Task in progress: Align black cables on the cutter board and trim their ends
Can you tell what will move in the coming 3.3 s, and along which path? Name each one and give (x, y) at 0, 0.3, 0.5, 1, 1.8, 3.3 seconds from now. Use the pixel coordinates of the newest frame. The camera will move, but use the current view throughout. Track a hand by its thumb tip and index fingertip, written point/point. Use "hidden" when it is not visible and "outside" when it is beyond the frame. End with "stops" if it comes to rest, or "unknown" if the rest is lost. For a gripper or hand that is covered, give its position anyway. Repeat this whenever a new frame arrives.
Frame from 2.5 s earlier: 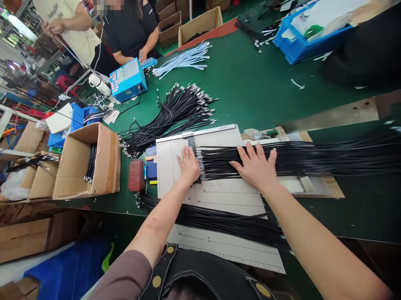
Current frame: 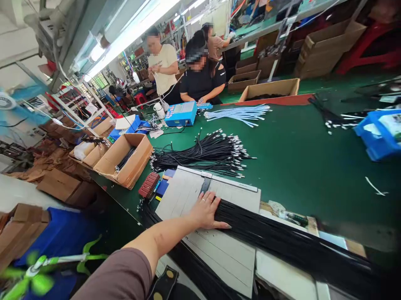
bundle of straight black cables with metal ends: (301, 247) (345, 266) (339, 264) (308, 250) (302, 247) (302, 246)
left hand: (229, 228)/(219, 197) (228, 224)/(219, 196) (228, 222)/(219, 196) (213, 195)/(206, 173) (204, 197)/(200, 174) (209, 211)/(210, 183)

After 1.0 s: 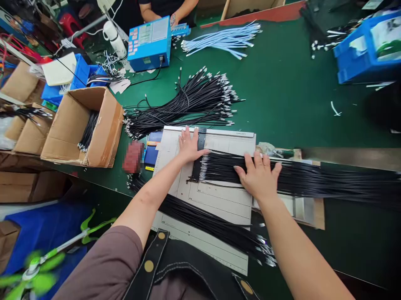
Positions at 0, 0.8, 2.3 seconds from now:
left hand: (208, 152)/(197, 129) (199, 156)/(191, 132) (206, 169)/(203, 140)

